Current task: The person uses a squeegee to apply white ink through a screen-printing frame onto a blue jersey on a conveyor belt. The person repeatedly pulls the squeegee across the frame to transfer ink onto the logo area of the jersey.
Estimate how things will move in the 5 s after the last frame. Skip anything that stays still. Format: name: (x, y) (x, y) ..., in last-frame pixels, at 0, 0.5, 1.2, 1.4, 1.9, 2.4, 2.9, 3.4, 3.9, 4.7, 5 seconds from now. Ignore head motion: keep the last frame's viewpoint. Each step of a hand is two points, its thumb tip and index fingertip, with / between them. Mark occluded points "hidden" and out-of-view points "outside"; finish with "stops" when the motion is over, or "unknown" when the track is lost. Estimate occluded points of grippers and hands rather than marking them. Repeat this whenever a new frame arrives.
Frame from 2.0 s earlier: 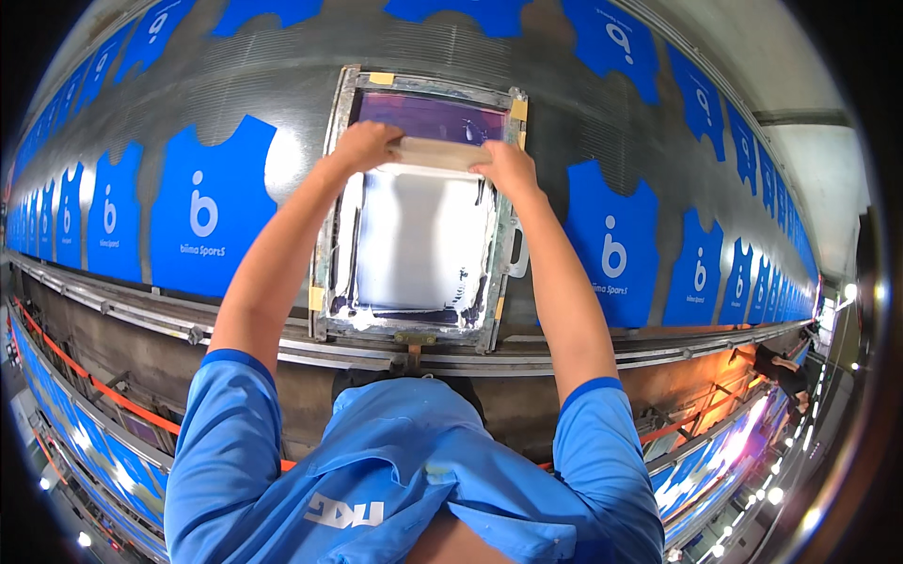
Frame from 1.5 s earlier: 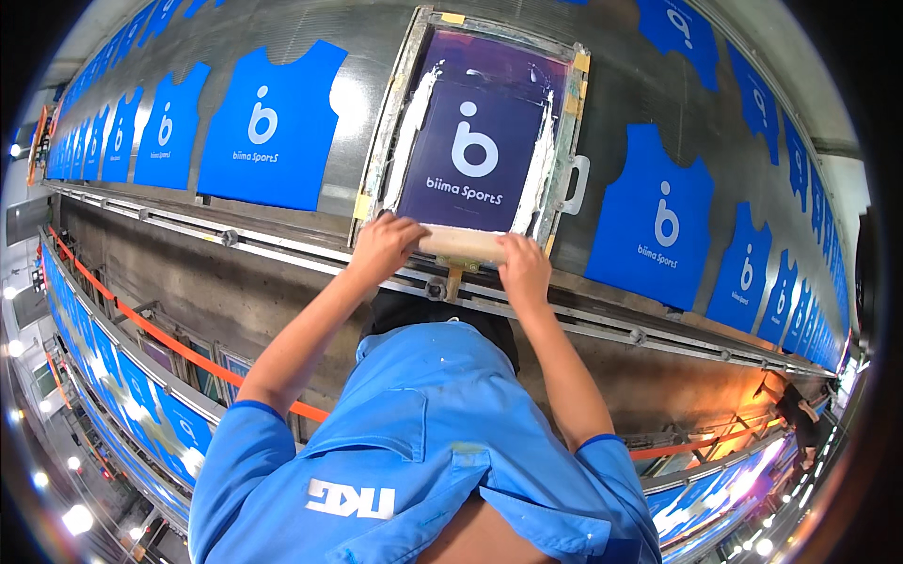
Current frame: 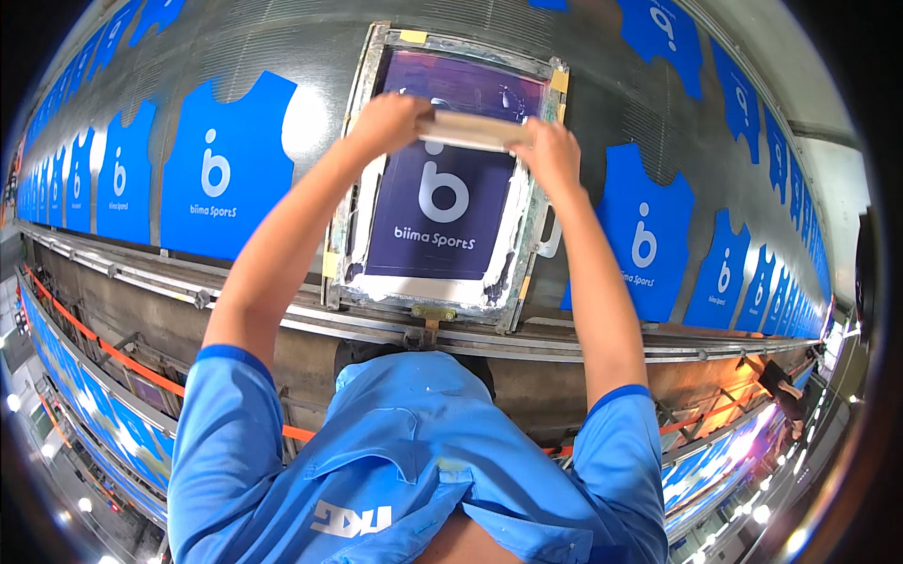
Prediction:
wooden squeegee: (473, 131) (456, 202) (474, 105) (473, 119) (443, 288) (450, 250) (427, 241) (466, 107) (438, 289) (237, 257) (223, 252)
metal screen-printing frame: (446, 180) (446, 180) (446, 180) (446, 180) (446, 180) (446, 180) (446, 180) (441, 176) (455, 179) (243, 151) (234, 150)
left hand: (422, 132)/(421, 119) (409, 201)/(409, 187) (427, 108)/(428, 91) (424, 116)/(426, 101) (405, 283)/(397, 273) (437, 250)/(413, 229) (418, 238)/(397, 213) (437, 106)/(441, 91) (399, 297)/(414, 283) (206, 265)/(214, 252) (193, 263)/(197, 249)
right hand: (510, 149)/(524, 136) (494, 215)/(507, 204) (509, 127)/(525, 109) (507, 138)/(524, 126) (481, 292)/(485, 278) (481, 255)/(485, 237) (464, 241)/(469, 231) (537, 192)/(549, 182) (547, 167)/(552, 164) (307, 150)/(317, 150) (289, 150)/(300, 146)

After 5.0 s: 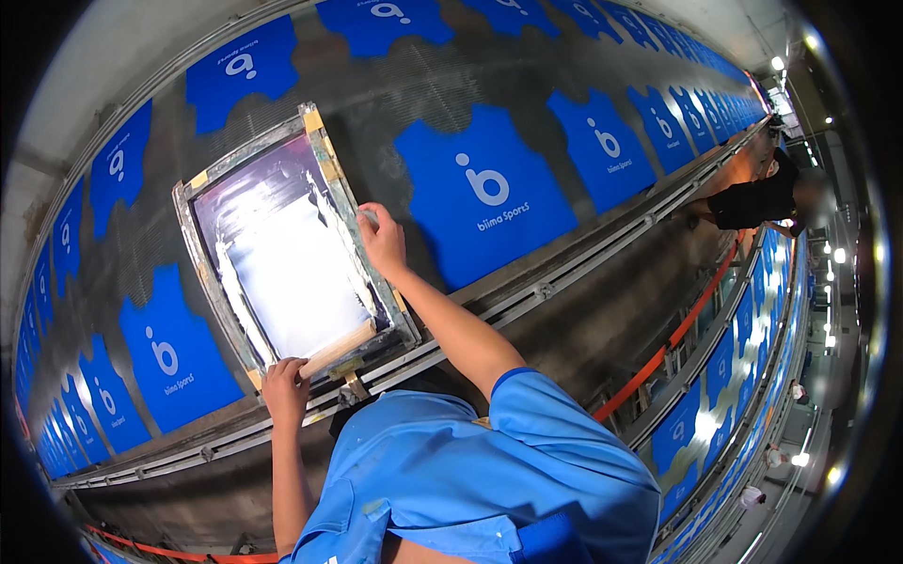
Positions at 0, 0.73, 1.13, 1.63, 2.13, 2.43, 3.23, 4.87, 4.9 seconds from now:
wooden squeegee: (333, 351) (280, 245) (281, 211) (333, 348) (289, 228) (288, 226) (278, 201) (344, 355) (342, 353)
left hand: (306, 381)/(304, 363) (253, 276)/(251, 266) (252, 236)/(248, 223) (300, 377)/(301, 361) (257, 259)/(254, 253) (263, 254)/(256, 248) (252, 230)/(249, 215) (310, 371)/(306, 362) (312, 373)/(307, 365)
right hand: (360, 216)/(364, 211) (336, 217)/(337, 192) (316, 204)/(318, 189) (377, 332)/(361, 322) (326, 218)/(326, 204) (323, 220)/(328, 206) (307, 196)/(315, 178) (382, 334)/(371, 323) (383, 337)/(371, 326)

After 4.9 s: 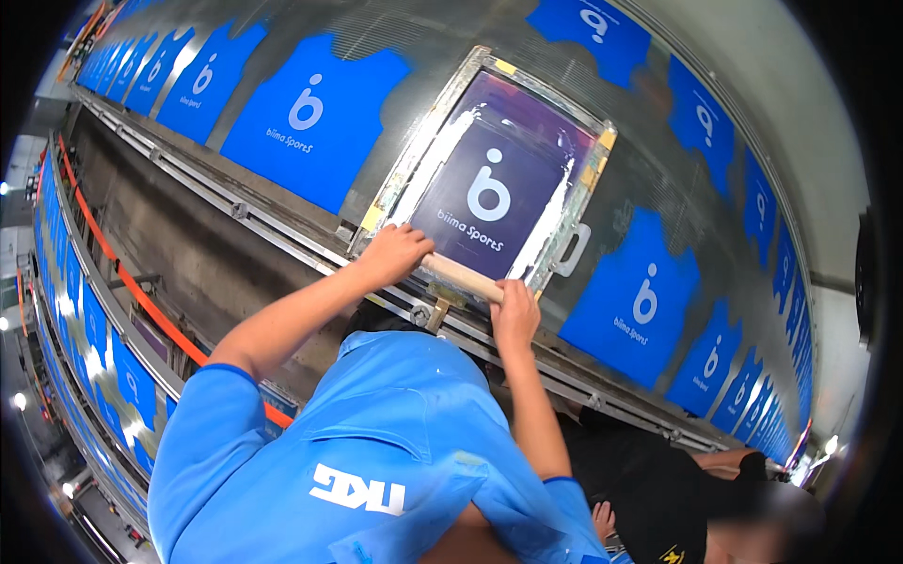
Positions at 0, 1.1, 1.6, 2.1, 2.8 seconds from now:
wooden squeegee: (459, 276) (525, 165) (454, 274) (306, 188) (316, 124)
metal screen-printing frame: (490, 188) (500, 183) (477, 177) (344, 113) (351, 113)
left hand: (418, 260)/(424, 251) (484, 153)/(502, 147) (407, 263)/(424, 254) (272, 183)/(284, 176) (279, 128)/(290, 120)
right hand: (495, 302)/(502, 287) (578, 215)/(584, 212) (586, 193)/(584, 194) (430, 128)/(436, 127) (419, 132)/(430, 128)

